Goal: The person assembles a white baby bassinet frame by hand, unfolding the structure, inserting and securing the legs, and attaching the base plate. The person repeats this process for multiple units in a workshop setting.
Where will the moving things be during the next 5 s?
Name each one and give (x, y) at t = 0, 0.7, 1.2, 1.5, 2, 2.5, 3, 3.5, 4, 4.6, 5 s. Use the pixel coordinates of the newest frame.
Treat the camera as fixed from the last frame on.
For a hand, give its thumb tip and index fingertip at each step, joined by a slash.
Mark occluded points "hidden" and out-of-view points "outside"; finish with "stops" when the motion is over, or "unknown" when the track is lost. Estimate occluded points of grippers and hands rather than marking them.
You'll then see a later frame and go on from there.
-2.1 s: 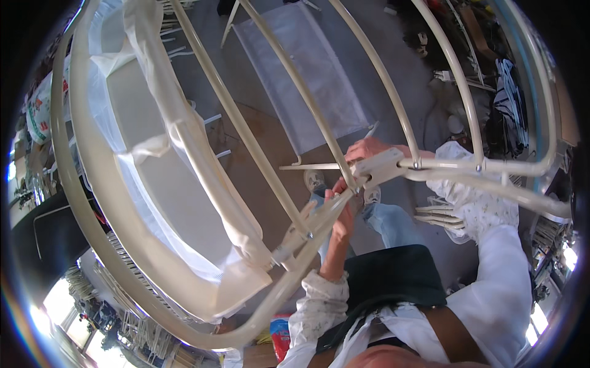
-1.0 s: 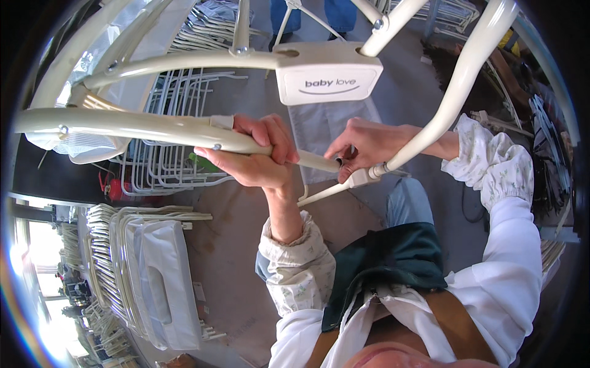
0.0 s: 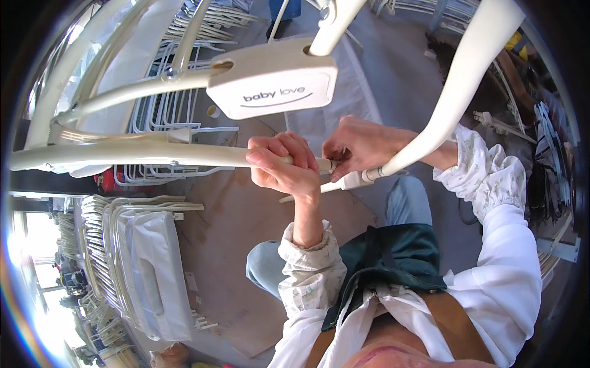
cream bassinet frame with white fabric pocket: (212, 74) (219, 78) (231, 61) (234, 51) (245, 49) (271, 35) outside outside (271, 6) outside outside
left hand: (239, 156)/(279, 154) (247, 151)/(280, 153) (255, 152)/(290, 148) (260, 148)/(292, 146) (268, 143)/(297, 146) (276, 138)/(300, 151) (103, 208)/(99, 180) (44, 121)/(49, 90) (113, 161)/(116, 139) (48, 138)/(65, 126) (67, 90)/(64, 62)
right hand: (339, 179)/(334, 165) (343, 175)/(330, 159) (343, 173)/(332, 159) (343, 171)/(334, 158) (342, 155)/(317, 127) (473, 104)/(461, 148) (498, 51)/(479, 23) unknown

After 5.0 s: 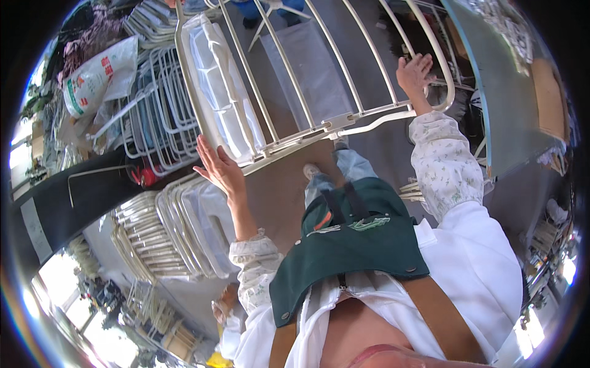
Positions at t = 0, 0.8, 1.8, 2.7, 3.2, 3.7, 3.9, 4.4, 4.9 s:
cream bassinet frame with white fabric pocket: (304, 74) (282, 90) (284, 121) (306, 124) (304, 111) (290, 97) (288, 83) (290, 75) (295, 74)
left hand: (221, 149)/(203, 136) (221, 158)/(200, 153) (266, 172)/(263, 168) (297, 147)/(304, 145) (297, 141)/(304, 138) (289, 141)/(301, 145) (310, 140)/(322, 145) (373, 114)/(378, 116) (250, 114)/(217, 115)
right hand: (402, 60)/(422, 53) (341, 161)/(332, 151) (296, 153)/(281, 146) (336, 151)/(324, 135) (365, 137)/(361, 114) (400, 130)/(395, 105) (403, 134)/(395, 109) (425, 101)/(411, 95) (442, 59)/(435, 47)

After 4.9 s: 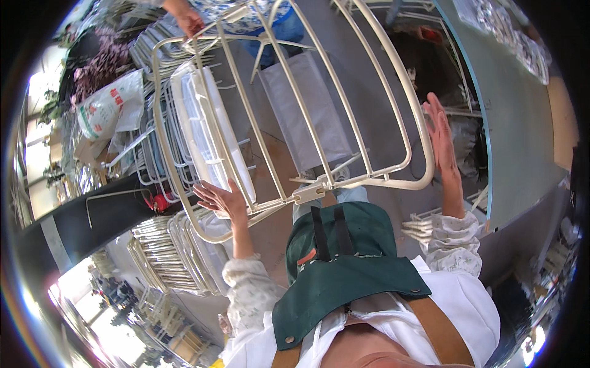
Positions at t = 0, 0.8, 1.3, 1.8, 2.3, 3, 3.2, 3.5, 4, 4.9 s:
cream bassinet frame with white fabric pocket: (286, 120) (286, 120) (289, 107) (289, 110) (285, 104) (281, 107) (282, 108) (283, 102) (285, 108) (298, 138)
left hand: (233, 177)/(203, 180) (217, 218)/(188, 219) (213, 209)/(211, 206) (213, 210)/(209, 210) (210, 213)/(213, 219) (215, 217)/(213, 225) (216, 216)/(215, 222) (215, 216)/(215, 221) (212, 217)/(211, 223) (294, 243)/(284, 236)
right hand: (436, 116)/(430, 98) (319, 195)/(302, 160) (320, 197)/(320, 184) (317, 193)/(321, 187) (321, 197)/(327, 189) (321, 200)/(325, 191) (311, 203)/(316, 182) (293, 173)/(296, 150) (294, 174)/(296, 151) (365, 220)/(364, 206)

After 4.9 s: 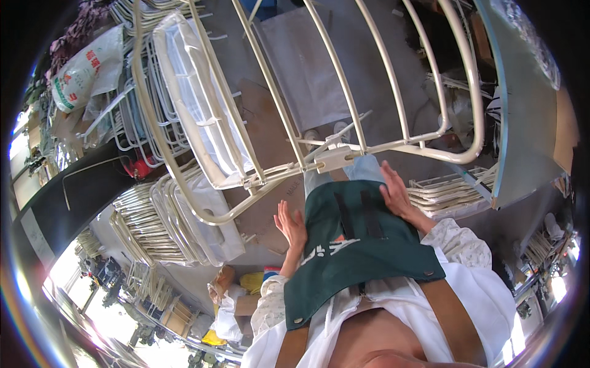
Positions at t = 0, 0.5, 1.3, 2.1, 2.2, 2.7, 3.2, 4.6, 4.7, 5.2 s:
cream bassinet frame with white fabric pocket: (309, 87) (306, 128) (299, 132) (308, 100) (301, 89) (291, 60) (289, 60) (296, 35) (305, 35) (289, 49)
left hand: (300, 207)/(288, 199) (320, 146)/(328, 154) (331, 164)/(325, 168) (324, 162)/(327, 162) (323, 164)/(328, 159) (272, 160)/(281, 153) (230, 184)/(232, 171) (257, 183)/(225, 170) (250, 180)/(228, 166) (234, 200)/(219, 184)
right hand: (382, 184)/(381, 168) (357, 129)/(349, 134) (347, 131)/(343, 135) (360, 199)/(359, 191) (344, 191)/(339, 177) (350, 180)/(344, 161) (343, 174)/(344, 166) (357, 162)/(361, 152) (356, 157)/(362, 147) (348, 151)/(355, 141)

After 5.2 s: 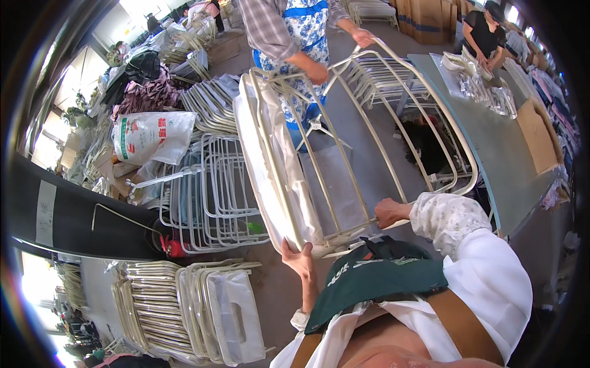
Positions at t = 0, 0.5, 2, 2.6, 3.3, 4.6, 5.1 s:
cream bassinet frame with white fabric pocket: (346, 152) (316, 163) (356, 123) (398, 84) (398, 84) hidden hidden
cream bassinet frame with white fabric pocket: hidden hidden (504, 276) (495, 276) (495, 267) (483, 310) (481, 327)
left hand: (307, 244)/(294, 235) (315, 244)/(299, 233) (361, 189)/(342, 167) (372, 188)/(372, 168) (366, 271)/(367, 254) (449, 351)/(449, 345) outside
right hand: (381, 226)/(385, 220) (352, 231)/(353, 229) (387, 165)/(377, 157) (465, 287)/(468, 291) (467, 276)/(467, 280) (472, 329)/(468, 332) (470, 341)/(467, 344)

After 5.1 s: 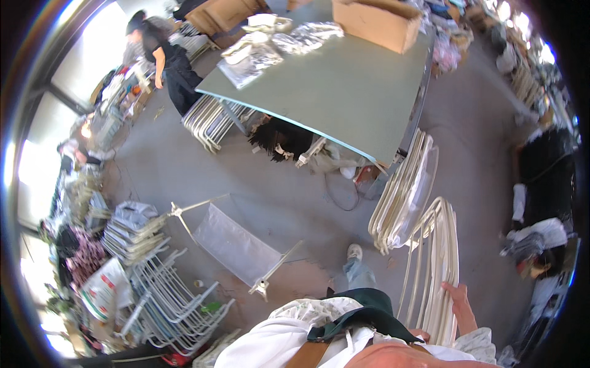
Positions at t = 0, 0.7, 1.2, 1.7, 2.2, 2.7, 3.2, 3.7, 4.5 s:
cream bassinet frame with white fabric pocket: (436, 271) (372, 334) (273, 322) (184, 350) (132, 351) (115, 343) (141, 327) (154, 328) (133, 348)
left hand: (430, 344)/(431, 339) (396, 358)/(395, 336) (323, 343)/(306, 313) unknown
right hand: (442, 285)/(446, 284) outside (339, 352)/(317, 325) (239, 325)/(200, 320) (167, 284)/(150, 298) (126, 257)/(118, 269) (190, 304)/(194, 304) (163, 291)/(168, 289) (162, 319)/(164, 308)

